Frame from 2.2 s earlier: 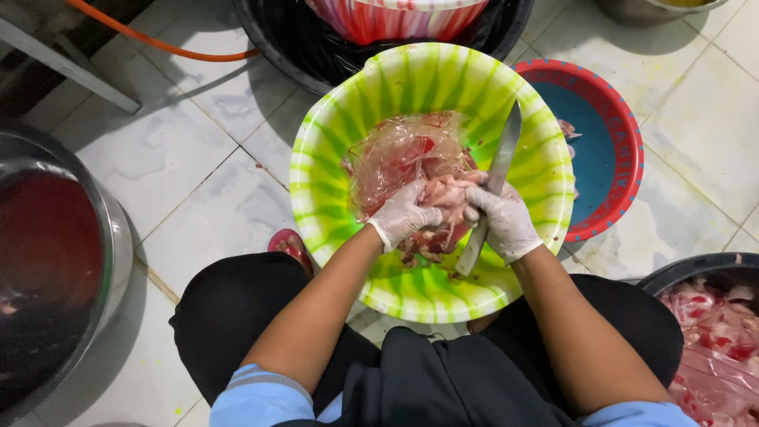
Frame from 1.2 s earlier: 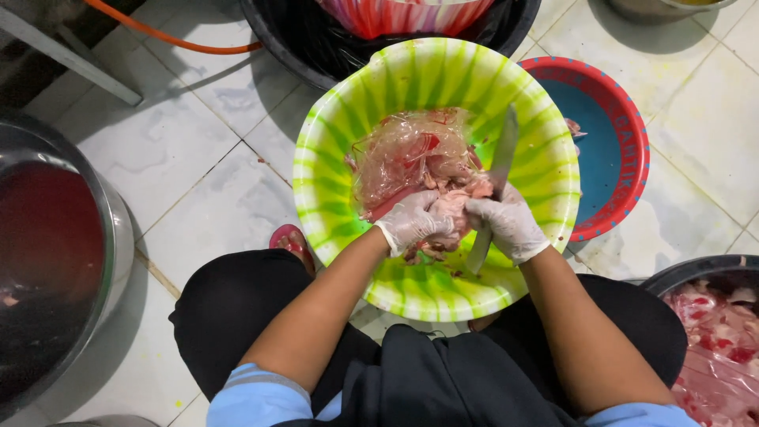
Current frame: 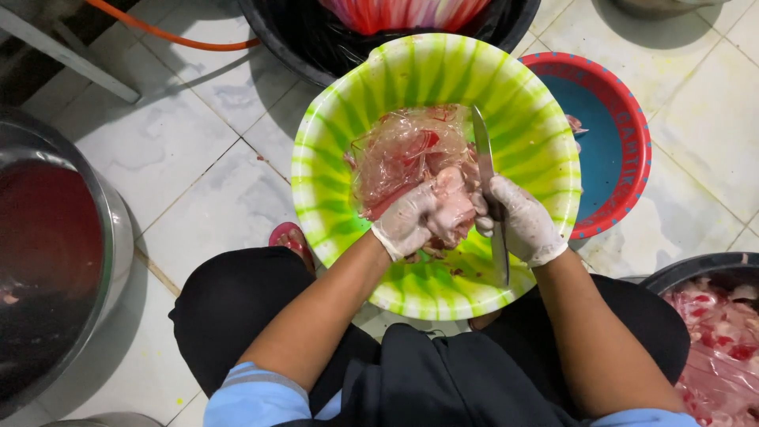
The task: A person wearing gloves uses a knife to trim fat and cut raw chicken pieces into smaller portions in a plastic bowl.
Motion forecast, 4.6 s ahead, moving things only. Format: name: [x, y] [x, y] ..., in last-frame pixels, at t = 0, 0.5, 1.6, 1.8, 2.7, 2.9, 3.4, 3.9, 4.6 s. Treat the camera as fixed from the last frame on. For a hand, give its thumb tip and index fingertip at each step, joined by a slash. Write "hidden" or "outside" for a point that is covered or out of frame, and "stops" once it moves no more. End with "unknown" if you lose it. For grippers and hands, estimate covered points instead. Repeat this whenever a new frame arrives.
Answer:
kitchen knife with pale handle: [490, 196] [472, 230] [507, 205] [500, 225] [509, 206] [524, 194] [487, 221] [672, 190] [563, 187]
raw chicken piece with pale skin: [449, 205] [452, 210] [454, 212] [448, 214] [450, 211] [443, 199] [455, 195] [656, 160] hidden
left hand: [452, 196]/[458, 185] [451, 232]/[454, 212] [446, 235]/[479, 187] [443, 242]/[480, 199] [451, 219]/[474, 160] [442, 208]/[464, 151] [445, 205]/[455, 156] [425, 195]/[431, 174] [525, 155]/[516, 136]
right hand: [487, 182]/[474, 188] [451, 230]/[462, 164] [500, 170]/[487, 159] [479, 199]/[478, 162] [497, 182]/[491, 159] [522, 167]/[506, 154] [459, 218]/[469, 204] [642, 165]/[651, 163] [548, 165]/[546, 160]

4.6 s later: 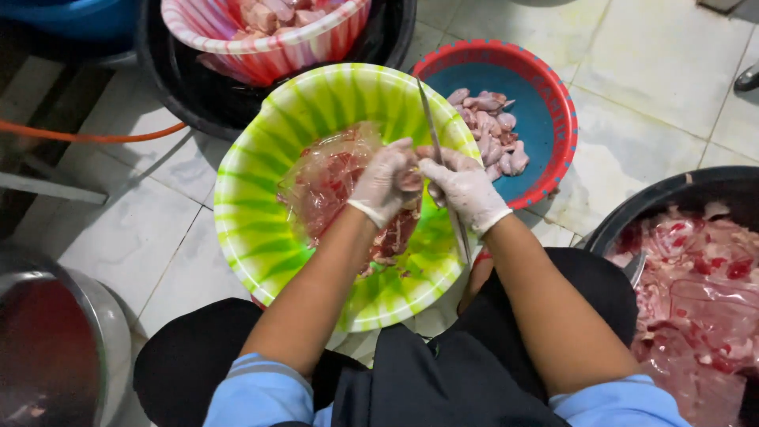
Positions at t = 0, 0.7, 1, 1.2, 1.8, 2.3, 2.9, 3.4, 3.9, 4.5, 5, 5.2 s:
kitchen knife with pale handle: [444, 174] [492, 134] [497, 137] [495, 141] [398, 209] [394, 198] [370, 205] [372, 203] [396, 189] [385, 219] stops
reddish raw chicken piece: hidden hidden hidden [392, 203] [348, 217] [354, 208] [350, 201] [354, 201] [332, 195] [326, 201] [332, 205] [335, 208]
left hand: [412, 153]/[407, 137] [422, 184]/[426, 170] [409, 210]/[410, 194] [387, 224]/[388, 210] [331, 230]/[335, 190] [342, 224]/[341, 186] [342, 204]/[340, 198] [360, 212]/[358, 200] [326, 209]/[331, 173] [314, 184]/[332, 174] [327, 191]/[337, 185] [324, 196]/[338, 193]
right hand: [420, 159]/[423, 154] [472, 113]/[469, 114] [475, 117]/[472, 117] [474, 119]/[471, 121] [372, 200]/[375, 196] [372, 213]/[370, 202] [357, 190]/[350, 174] [361, 193]/[359, 195] [391, 172]/[371, 174] [378, 225]/[366, 195] [378, 228]/[367, 206] [371, 229]/[363, 205]

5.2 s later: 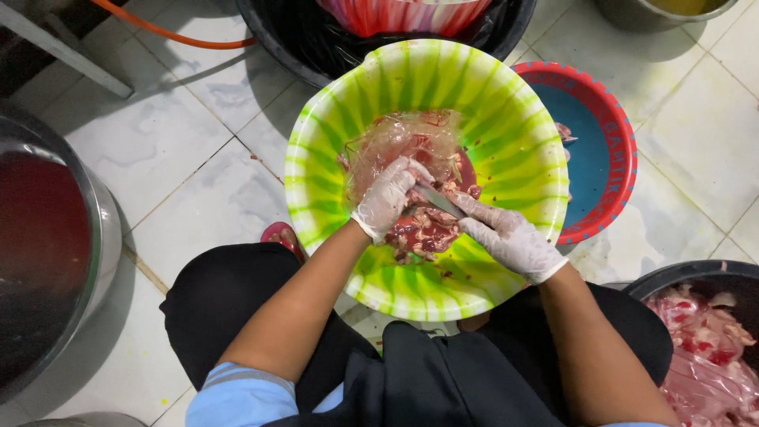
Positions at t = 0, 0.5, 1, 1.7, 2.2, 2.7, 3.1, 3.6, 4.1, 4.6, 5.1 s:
kitchen knife with pale handle: [477, 223] [464, 215] [462, 215] [479, 219] [464, 220] [473, 197] [474, 214] [479, 216] [471, 216] [490, 216] [477, 218]
reddish raw chicken piece: [421, 190] [412, 186] [409, 184] [415, 203] [412, 193] [426, 174] [421, 173] [423, 180] [410, 188] [424, 176] [414, 179]
left hand: [415, 174]/[429, 177] [406, 187]/[418, 171] [403, 183]/[414, 167] [407, 205]/[424, 187] [405, 193]/[414, 168] [404, 179]/[414, 152] [406, 184]/[416, 158] [411, 182]/[422, 171] [405, 179]/[424, 172] [399, 170]/[409, 158] [403, 173]/[414, 167]
right hand: [461, 223]/[455, 196] [442, 215]/[443, 184] [438, 213]/[440, 185] [461, 226]/[455, 196] [442, 222]/[445, 189] [458, 182]/[459, 158] [466, 218]/[458, 192] [461, 218]/[459, 192] [452, 218]/[450, 187] [471, 185]/[469, 161] [464, 218]/[460, 194]

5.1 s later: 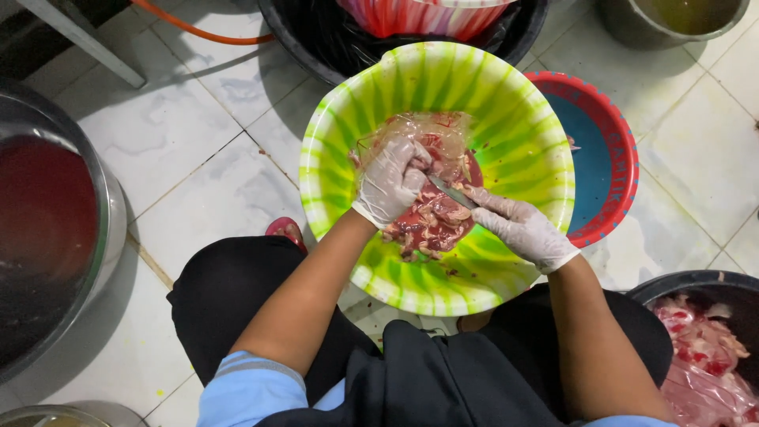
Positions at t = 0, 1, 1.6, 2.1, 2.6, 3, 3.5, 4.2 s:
kitchen knife with pale handle: [486, 213] [480, 227] [470, 210] [508, 195] [476, 209] [496, 195] [479, 201] [468, 209]
reddish raw chicken piece: [427, 173] [444, 186] [446, 184] [427, 174] [446, 186] [455, 186] [445, 181] [427, 178]
left hand: [416, 166]/[427, 160] [428, 187]/[435, 171] [437, 180]/[434, 169] [412, 173]/[414, 160] [429, 203]/[440, 187] [443, 202]/[442, 168] [440, 184]/[436, 177] [431, 183]/[421, 168]
right hand: [474, 212]/[470, 190] [458, 207]/[455, 168] [465, 176]/[466, 163] [506, 157]/[505, 159] [469, 170]/[464, 191] [479, 190]/[482, 194] [456, 214]/[456, 205] [457, 179]/[461, 148]

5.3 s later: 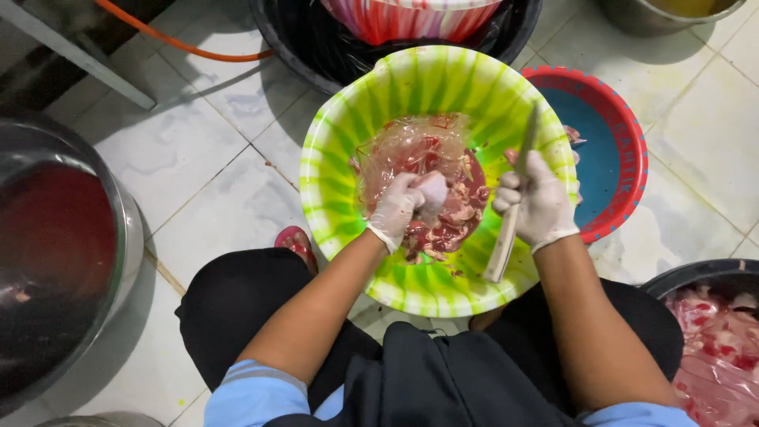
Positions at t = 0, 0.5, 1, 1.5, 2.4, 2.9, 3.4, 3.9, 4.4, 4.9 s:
kitchen knife with pale handle: [514, 192] [544, 196] [584, 192] [565, 193] [470, 209] [480, 197] [476, 203] [479, 203] [464, 221] [468, 211]
reddish raw chicken piece: [431, 193] outside hidden hidden hidden hidden hidden hidden hidden hidden
raw chicken drumstick with skin: hidden hidden hidden [441, 197] [437, 204] [443, 194] [439, 192] [429, 184] [434, 190] [438, 200]
left hand: [419, 202]/[423, 182] outside/[447, 3] [459, 219]/[464, 209] [439, 220]/[439, 198] [429, 190]/[433, 181] [432, 196]/[434, 186] [447, 201]/[443, 188] [426, 190]/[431, 159] [434, 210]/[437, 165] [428, 178]/[422, 159]
right hand: [527, 153]/[508, 151] [571, 154]/[543, 162] [629, 160]/[592, 159] [603, 157]/[566, 156] [469, 176]/[454, 196] [483, 162]/[470, 194] [477, 169]/[460, 206] [483, 162]/[472, 195] [444, 196]/[444, 199] [450, 203]/[459, 206]

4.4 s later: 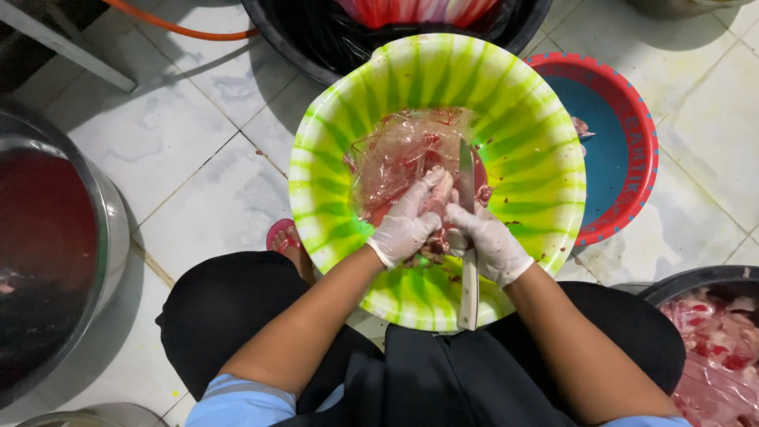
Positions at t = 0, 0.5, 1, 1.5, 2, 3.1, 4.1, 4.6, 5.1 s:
kitchen knife with pale handle: [468, 232] [474, 222] [485, 210] [498, 203] [502, 200] [509, 200] [481, 234] [468, 241] [459, 243]
raw chicken drumstick with skin: [438, 198] [442, 210] [452, 208] [449, 207] [451, 204] [444, 211] [437, 204] [435, 203] [420, 197]
left hand: [437, 221]/[442, 173] [432, 188]/[425, 164] [457, 221]/[446, 198] [444, 192]/[448, 180] [457, 225]/[453, 182] [448, 203]/[447, 202] [438, 211]/[450, 191] [440, 208]/[453, 204] [408, 180]/[428, 160]
right hand: [448, 205]/[448, 207] [455, 212]/[464, 216] [460, 195]/[467, 199] [480, 182]/[481, 182] [480, 189]/[480, 180] [501, 162]/[484, 161] [450, 212]/[450, 158] [444, 204]/[446, 163] [446, 225]/[445, 186]

